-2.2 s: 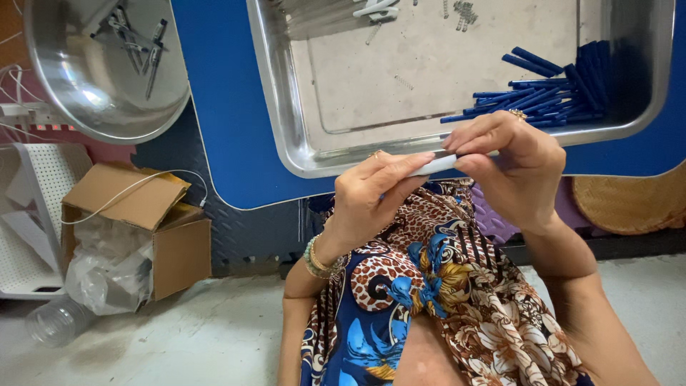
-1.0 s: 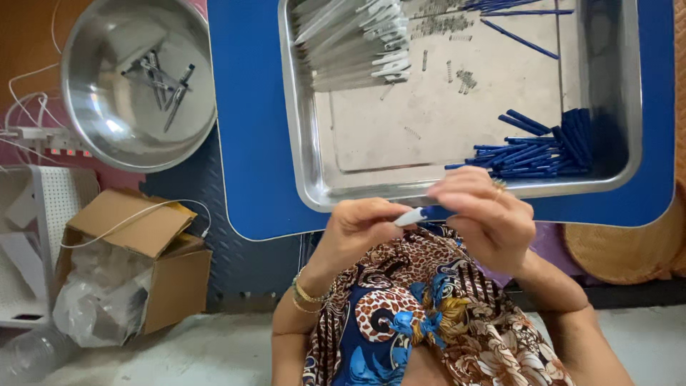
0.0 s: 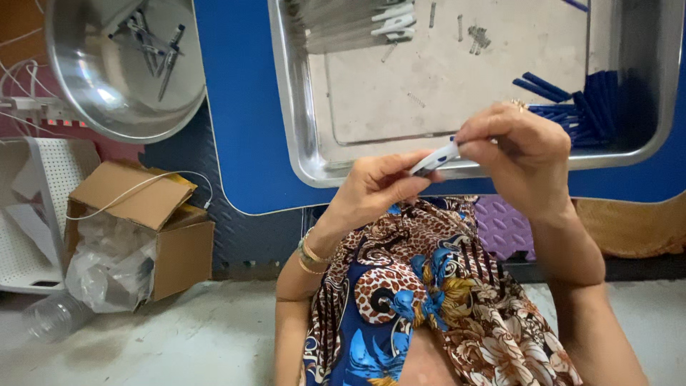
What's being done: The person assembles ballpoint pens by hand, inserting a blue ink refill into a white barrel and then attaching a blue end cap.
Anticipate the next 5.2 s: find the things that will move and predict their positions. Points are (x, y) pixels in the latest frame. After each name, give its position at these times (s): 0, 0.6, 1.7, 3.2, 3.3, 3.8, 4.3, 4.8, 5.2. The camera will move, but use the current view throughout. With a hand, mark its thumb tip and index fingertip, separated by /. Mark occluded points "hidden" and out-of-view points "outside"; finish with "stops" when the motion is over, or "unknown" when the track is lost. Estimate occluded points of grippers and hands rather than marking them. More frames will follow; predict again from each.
white pen with blue end cap: (432, 162) (437, 157) hidden (175, 68) stops
thin blue ink refill: hidden hidden hidden (496, 84) (485, 93) (469, 105) (463, 109) (454, 110) (456, 102)
left hand: (424, 186)/(437, 150) (420, 161)/(441, 151) (239, 27)/outside (410, 91)/(407, 80) (408, 90)/(405, 86) (422, 98)/(425, 92) (424, 103)/(429, 97) (425, 109)/(435, 97) (390, 37)/(393, 16)
right hand: (460, 138)/(461, 138) (469, 153)/(457, 125) unknown

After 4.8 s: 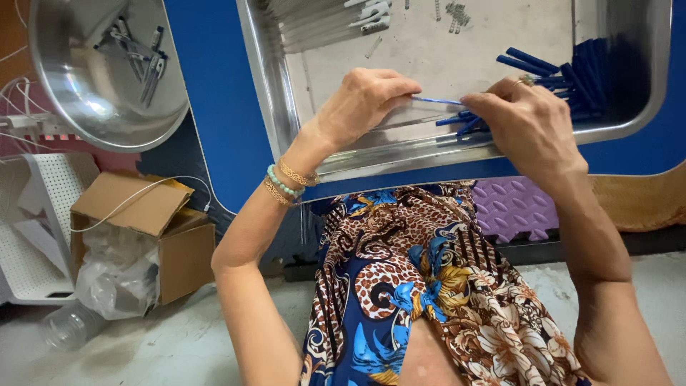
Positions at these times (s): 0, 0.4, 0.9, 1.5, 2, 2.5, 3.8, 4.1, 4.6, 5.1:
white and clear pen barrel: hidden hidden hidden (388, 51) (390, 57) (389, 57) (395, 44) (392, 59) (377, 60) (402, 68)
thin blue ink refill: (442, 101) (443, 92) (453, 55) (446, 53) (444, 59) (442, 57) hidden hidden hidden hidden
small metal spring: (415, 98) (421, 88) (430, 49) (423, 49) (422, 59) (419, 56) hidden hidden hidden hidden
long blue end cap: hidden hidden hidden hidden hidden hidden (471, 53) (456, 76) (443, 75) (475, 48)
left hand: (411, 102)/(420, 89) (370, 30)/(371, 8) (347, 28)/(360, 24) (380, 47)/(384, 41) (385, 62)/(383, 48) (380, 59)/(384, 50) (415, 55)/(416, 14) (428, 69)/(427, 48) (416, 74)/(412, 45) (418, 81)/(429, 40)
right hand: (484, 109)/(465, 97) (472, 100)/(467, 92) (485, 67)/(479, 57) (492, 70)/(477, 52) (490, 74)/(477, 57) (491, 68)/(476, 53) (487, 62)/(479, 48) (450, 89)/(450, 66) (452, 88)/(455, 60) (516, 32)/(512, 29)

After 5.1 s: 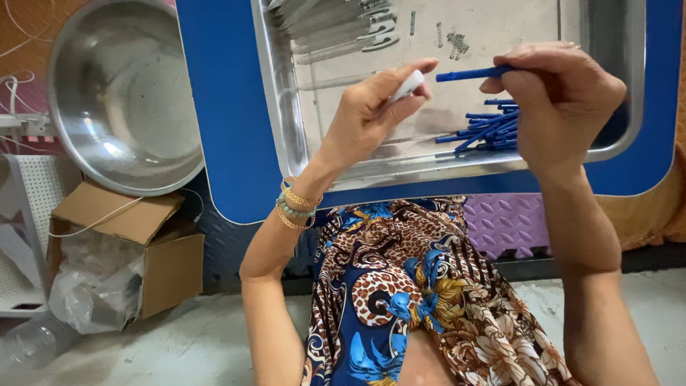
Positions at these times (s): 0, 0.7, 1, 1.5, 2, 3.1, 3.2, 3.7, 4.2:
white and clear pen barrel: (404, 88) (416, 113) (414, 121) (418, 124) (423, 100) (163, 132) stops
long blue end cap: (472, 74) (472, 91) (462, 99) (452, 108) (439, 88) (178, 114) stops
thin blue ink refill: hidden hidden hidden hidden hidden outside (503, 9) (494, 42) (453, 62)
left hand: (420, 101)/(431, 65) (431, 127)/(443, 95) (429, 136)/(441, 102) (428, 144)/(435, 100) (419, 127)/(433, 84) (403, 40)/(407, 25) (407, 26)/(415, 14) (430, 20)/(436, 11) (426, 18)/(424, 7)
right hand: (508, 63)/(505, 60) (476, 92)/(498, 68) (467, 99)/(479, 79) (445, 116)/(463, 97) (448, 104)/(445, 71) (554, 16)/outside (551, 25)/(540, 12) (511, 80)/(506, 67) (475, 100)/(471, 88)

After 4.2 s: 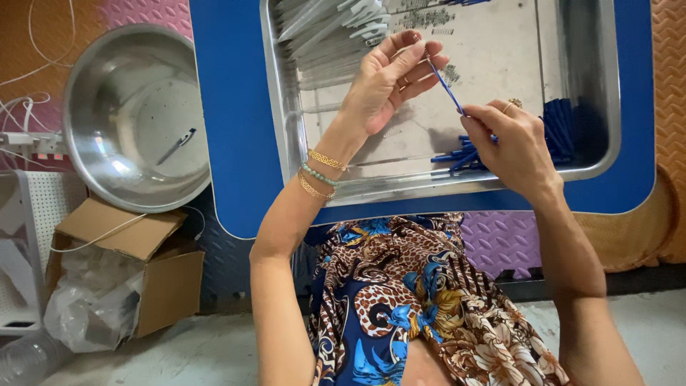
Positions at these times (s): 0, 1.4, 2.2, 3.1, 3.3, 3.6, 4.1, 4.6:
thin blue ink refill: (446, 87) (429, 95) (431, 93) (440, 99) (439, 102) (435, 105) (443, 109) (430, 118)
small metal spring: (427, 54) (410, 69) (423, 71) (432, 78) (430, 80) (427, 87) (430, 95) (409, 114)
white and clear pen barrel: hidden hidden hidden (361, 115) (351, 124) (350, 132) (360, 107) (359, 120)
left hand: (421, 48)/(419, 39) (407, 61)/(404, 47) (409, 95)/(401, 57) (366, 109)/(364, 88) (353, 118)/(350, 88) (349, 126)/(347, 99) (367, 121)/(368, 88) (367, 129)/(373, 99)
right hand: (466, 120)/(462, 110) (449, 125)/(444, 115) (440, 126)/(439, 117) (449, 128)/(447, 121) (449, 130)/(447, 124) (447, 133)/(445, 127) (460, 133)/(461, 122) (463, 124)/(459, 122)

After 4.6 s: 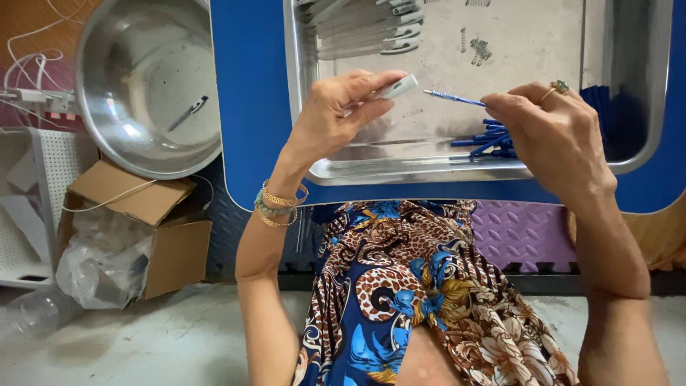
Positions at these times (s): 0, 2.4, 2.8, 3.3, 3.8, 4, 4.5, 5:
thin blue ink refill: (458, 99) (367, 111) (371, 123) hidden hidden hidden hidden hidden
white and clear pen barrel: (382, 95) (354, 92) (354, 111) (380, 143) (404, 141) (406, 160) (420, 159) (425, 163)
long blue end cap: hidden hidden hidden (532, 112) (468, 138) (454, 158) (486, 147) (478, 148)
left hand: (389, 107)/(399, 74) (356, 91)/(341, 51) (354, 113)/(332, 79) (378, 155)/(383, 126) (427, 154)/(429, 123) (435, 169)/(437, 152) (429, 170)/(442, 141) (435, 175)/(442, 149)
right hand: (493, 108)/(489, 105) (499, 52)/(495, 42) (473, 83)/(468, 71) (533, 124)/(531, 101) (488, 141)/(477, 125) (458, 167)/(457, 150) (496, 141)/(489, 137) (479, 142)/(481, 137)

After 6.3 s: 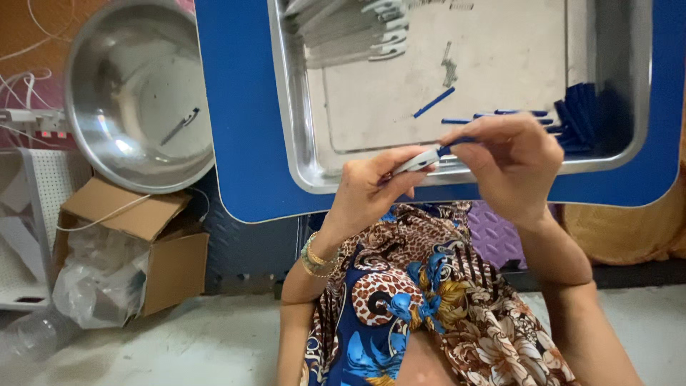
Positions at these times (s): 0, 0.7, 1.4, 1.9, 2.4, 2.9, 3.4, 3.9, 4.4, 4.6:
white and clear pen barrel: (415, 163) (412, 158) (414, 155) (408, 167) (401, 164) (407, 161) (397, 160) stops
long blue end cap: (454, 145) (442, 147) (469, 146) (488, 145) (479, 145) (476, 148) (488, 134) (481, 135) (458, 145) (449, 146)
left hand: (421, 178)/(428, 147) (420, 173)/(423, 147) (416, 173)/(423, 143) (410, 184)/(420, 152) (412, 179)/(418, 148) (419, 169)/(429, 155) (410, 165)/(419, 152) (416, 169)/(420, 139) stops
right hand: (456, 147)/(472, 130) (436, 153)/(438, 140) (437, 149)/(429, 137) (530, 116)/(522, 122) (512, 129)/(517, 127) (514, 126)/(518, 133) (538, 111)/(534, 117) (529, 117)/(529, 119) (491, 118)/(507, 131) (476, 130)/(492, 135)

